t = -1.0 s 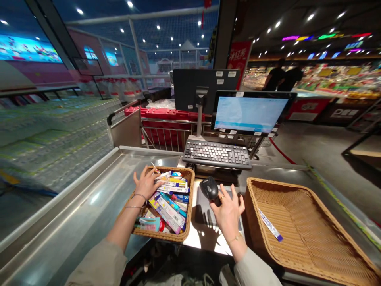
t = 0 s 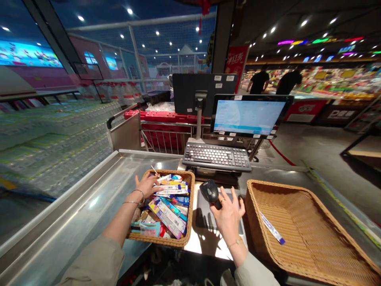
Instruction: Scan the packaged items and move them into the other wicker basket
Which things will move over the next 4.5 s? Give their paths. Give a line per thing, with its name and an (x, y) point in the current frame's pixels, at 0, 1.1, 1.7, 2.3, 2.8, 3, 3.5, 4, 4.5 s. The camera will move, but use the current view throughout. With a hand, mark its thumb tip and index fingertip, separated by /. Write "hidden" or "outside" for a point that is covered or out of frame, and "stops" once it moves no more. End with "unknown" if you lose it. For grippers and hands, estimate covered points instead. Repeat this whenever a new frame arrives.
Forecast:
black handheld barcode scanner: (210, 192) (212, 195) (211, 197) (217, 196) (244, 200) (257, 204) (290, 219) (316, 231) (306, 226)
white and purple stick packet: (169, 188) (192, 179) (198, 179) (203, 178) (228, 179) (240, 181) (264, 196) (281, 213) (272, 227)
left hand: (163, 188)/(159, 188) (185, 181)/(184, 179) (191, 182)/(190, 179) (196, 181)/(195, 177) (215, 177)/(216, 176) (227, 179)/(228, 177) (256, 191)/(253, 188) (274, 205)/(274, 200) (269, 203)/(276, 190)
right hand: (215, 203)/(214, 195) (218, 207)/(217, 200) (219, 209)/(216, 201) (225, 209)/(222, 200) (251, 216)/(251, 204) (263, 220)/(264, 209) (295, 234)/(299, 225) (322, 248)/(324, 240) (311, 243)/(313, 236)

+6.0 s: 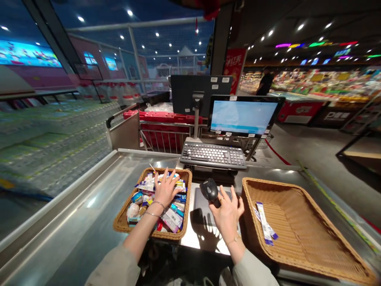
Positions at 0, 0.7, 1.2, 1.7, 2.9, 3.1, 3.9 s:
black handheld barcode scanner: (210, 190) (206, 190) (206, 190) (204, 191) (214, 192) (222, 192) (266, 201)
white and purple stick packet: hidden (172, 188) (173, 187) (187, 179) (202, 177) (209, 176) (244, 182)
left hand: (179, 187)/(180, 178) (169, 191)/(168, 188) (168, 188)/(168, 185) (178, 183)/(178, 180) (194, 179)/(193, 178) (200, 178)/(199, 177) (235, 182)/(233, 179)
right hand: (214, 202)/(214, 195) (211, 201)/(210, 194) (211, 202)/(210, 195) (211, 203)/(209, 194) (221, 204)/(218, 195) (229, 205)/(228, 195) (270, 212)/(271, 206)

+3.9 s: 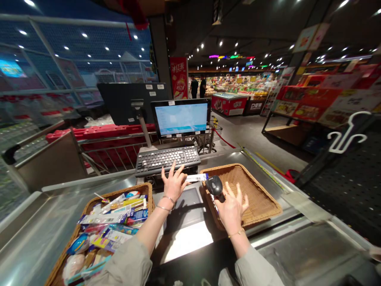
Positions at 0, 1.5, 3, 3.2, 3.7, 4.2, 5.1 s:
black handheld barcode scanner: (215, 188) (234, 182) (181, 191) (175, 193) (167, 196) (161, 197) (159, 198)
white and purple stick packet: (197, 177) (226, 208) stops
left hand: (189, 181)/(187, 178) (206, 182)/(207, 174) (154, 201)/(154, 191) (144, 205)/(143, 196) (113, 218)/(114, 207) (101, 229)/(104, 214) (100, 231)/(100, 224)
right hand: (218, 196)/(219, 190) (236, 191)/(238, 187) (185, 200)/(185, 194) (179, 202)/(180, 196) (171, 205)/(171, 199) (165, 206)/(166, 199) (164, 207)/(163, 200)

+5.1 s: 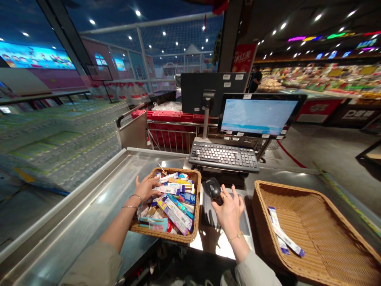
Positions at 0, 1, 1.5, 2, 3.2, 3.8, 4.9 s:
black handheld barcode scanner: (212, 189) (218, 189) (217, 190) (216, 190) (222, 193) (246, 194) (306, 217)
white and purple stick packet: (167, 190) (190, 179) (198, 178) (201, 178) (205, 178) (218, 178) (258, 198)
left hand: (161, 193)/(162, 188) (183, 181)/(181, 180) (192, 183)/(190, 180) (196, 182)/(194, 181) (201, 181)/(199, 180) (214, 179)/(213, 179) (257, 193)/(257, 191)
right hand: (217, 200)/(216, 193) (223, 202)/(222, 195) (223, 202)/(222, 197) (222, 203)/(220, 198) (228, 205)/(226, 198) (249, 207)/(250, 202) (307, 229)/(309, 226)

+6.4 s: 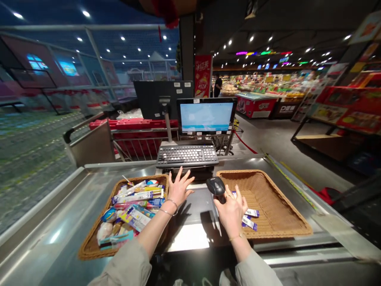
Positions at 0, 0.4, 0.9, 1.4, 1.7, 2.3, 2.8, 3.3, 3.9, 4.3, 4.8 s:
black handheld barcode scanner: (216, 188) (198, 187) (185, 189) (181, 189) (179, 190) (178, 189) (179, 190) (182, 189) stops
white and purple stick packet: hidden hidden hidden hidden (140, 198) (140, 198) (140, 198) (150, 195) (151, 194) (151, 195) (152, 190)
left hand: (192, 190)/(195, 178) (173, 193)/(174, 181) (150, 198)/(153, 186) (136, 199)/(137, 191) (132, 199)/(133, 194) (133, 203)/(132, 199) (132, 202)/(129, 203) (143, 191)/(141, 193) (144, 197)/(144, 195) (143, 195)/(143, 194) (144, 191)/(143, 192)
right hand: (217, 198)/(219, 193) (201, 197)/(202, 193) (187, 198)/(189, 195) (184, 199)/(185, 197) (182, 198)/(183, 196) (181, 199)/(182, 196) (182, 199)/(182, 196) (185, 199)/(186, 195) stops

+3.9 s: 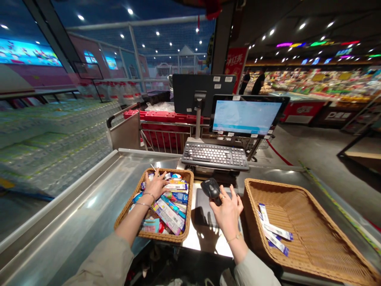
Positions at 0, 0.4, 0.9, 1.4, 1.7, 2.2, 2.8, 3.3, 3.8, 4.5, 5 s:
black handheld barcode scanner: (211, 189) (211, 189) (210, 190) (210, 190) (212, 191) (213, 191) (214, 191) (221, 191) (236, 195) (268, 205) (293, 215)
white and purple stick packet: (176, 187) (175, 187) (178, 183) (189, 179) (195, 178) (198, 178) (202, 177) (206, 177) (220, 178) (246, 185) (263, 197)
left hand: (169, 188)/(169, 186) (169, 186)/(168, 185) (171, 183)/(169, 183) (182, 180)/(180, 179) (188, 180)/(186, 179) (192, 180)/(190, 179) (195, 179)/(193, 178) (199, 179)/(197, 178) (211, 179)/(209, 178) (237, 184)/(235, 182) (255, 190)/(254, 189)
right hand: (215, 201)/(214, 196) (216, 202)/(215, 197) (215, 202)/(214, 197) (215, 202)/(214, 198) (216, 202)/(215, 198) (217, 202)/(216, 199) (219, 202)/(218, 198) (225, 203)/(224, 196) (239, 207)/(240, 203) (270, 218)/(271, 211) (293, 227)/(296, 223)

